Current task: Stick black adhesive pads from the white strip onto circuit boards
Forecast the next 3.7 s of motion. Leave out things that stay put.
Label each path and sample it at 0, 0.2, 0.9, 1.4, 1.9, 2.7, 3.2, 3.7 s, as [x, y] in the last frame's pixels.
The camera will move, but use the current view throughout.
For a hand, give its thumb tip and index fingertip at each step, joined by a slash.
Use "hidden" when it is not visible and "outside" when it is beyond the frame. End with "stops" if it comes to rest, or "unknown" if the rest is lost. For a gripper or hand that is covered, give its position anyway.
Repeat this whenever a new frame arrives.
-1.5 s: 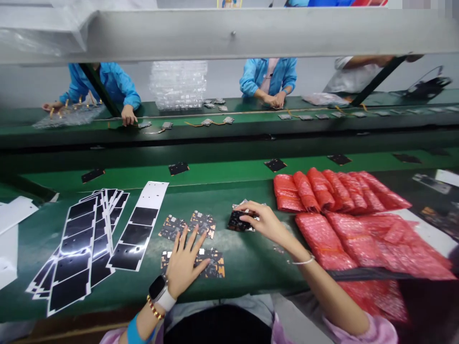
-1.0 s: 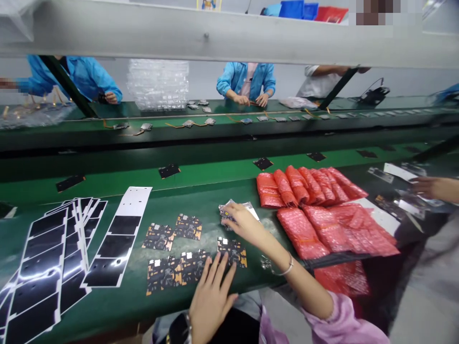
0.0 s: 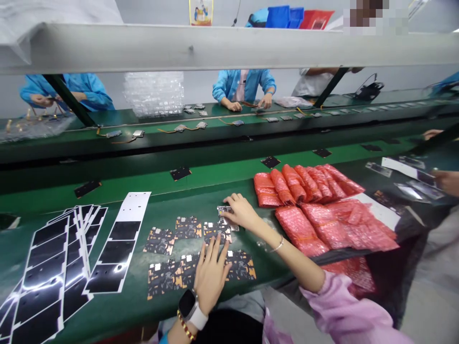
white backing strip: [119, 242] [119, 242] [119, 242] [119, 242] [119, 242] [63, 276] [141, 270] [173, 279]
circuit board: [228, 216] [228, 218] [271, 247] [263, 256] stops
circuit board: hidden [250, 220] [250, 220] [247, 219] [244, 227] [241, 225] stops
black adhesive pad: [125, 230] [125, 230] [125, 230] [125, 230] [125, 230] [48, 276] [133, 261] [183, 271]
black adhesive pad: [116, 251] [116, 251] [116, 251] [116, 251] [116, 251] [80, 296] [149, 285] hidden
black adhesive pad: [105, 278] [105, 278] [105, 278] [105, 278] [105, 278] [109, 309] [166, 302] hidden
left hand: [226, 259]/[230, 241] [224, 258]/[228, 240] [243, 263]/[246, 244] [183, 299]/[189, 274] [117, 258]/[96, 265] [102, 300]/[63, 316] [147, 298]/[128, 288] [176, 305]/[183, 299]
right hand: [220, 214]/[222, 206] [224, 217]/[229, 205] [254, 261]/[257, 249] [251, 226]/[240, 215] [243, 218]/[236, 209] [160, 280]/[160, 255] [192, 242]/[169, 243] [175, 299]/[169, 287]

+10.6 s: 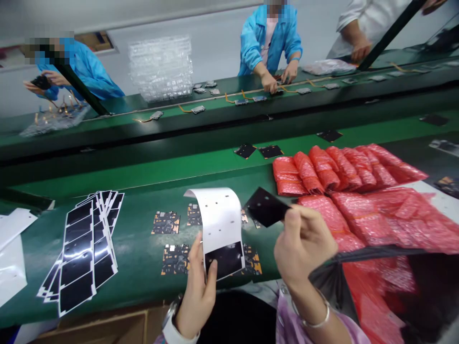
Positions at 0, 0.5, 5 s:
white backing strip: [221, 232] [212, 222] hidden
circuit board: [263, 212] [260, 213] [267, 149]
black adhesive pad: [268, 207] [208, 241] [267, 149]
left hand: [213, 261]/[203, 233] [207, 263]/[206, 246] unknown
right hand: [274, 216]/[266, 212] [256, 224]/[252, 205] [233, 182]/[227, 184]

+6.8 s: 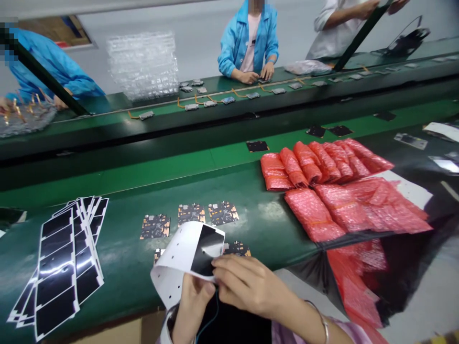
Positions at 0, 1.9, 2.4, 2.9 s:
white backing strip: [188, 256] hidden hidden [141, 256]
black adhesive pad: [208, 251] [230, 221] stops
right hand: [223, 277]/[214, 278] [228, 209]/[238, 215] stops

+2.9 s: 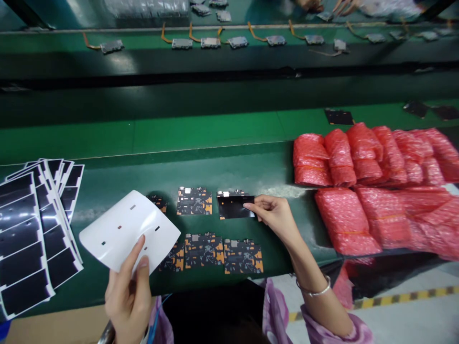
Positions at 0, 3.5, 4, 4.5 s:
white backing strip: [130, 234] [352, 272] stops
white backing strip: [20, 245] [20, 245] [20, 245] [161, 253]
black adhesive pad: hidden hidden outside [131, 182]

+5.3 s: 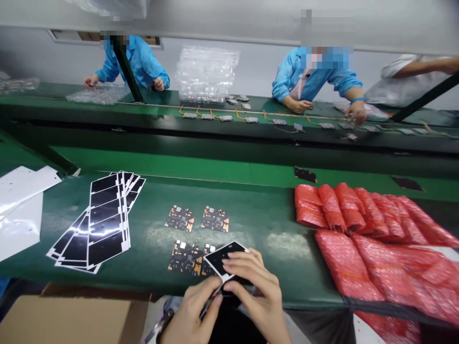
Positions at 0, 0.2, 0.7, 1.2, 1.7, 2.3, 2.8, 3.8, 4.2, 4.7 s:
white backing strip: [226, 272] [229, 284] [235, 286] [235, 291] [235, 280] [213, 292] [207, 290] [194, 285] stops
circuit board: [256, 270] [256, 270] [256, 270] [256, 270] [256, 270] [256, 259] [259, 258] stops
black adhesive pad: [225, 259] [226, 263] [234, 271] [233, 276] [231, 277] [212, 286] [231, 291] [259, 264] stops
left hand: [222, 295]/[227, 288] [221, 290]/[228, 295] [227, 297]/[236, 298] [229, 299]/[241, 300] [218, 295]/[232, 273] [197, 292]/[212, 273] unknown
right hand: [226, 280]/[223, 272] [227, 278]/[224, 283] [243, 278]/[237, 284] [242, 285]/[240, 290] [240, 304]/[241, 275] [259, 273]/[250, 256] [260, 290]/[263, 301] [273, 260]/[280, 270] stops

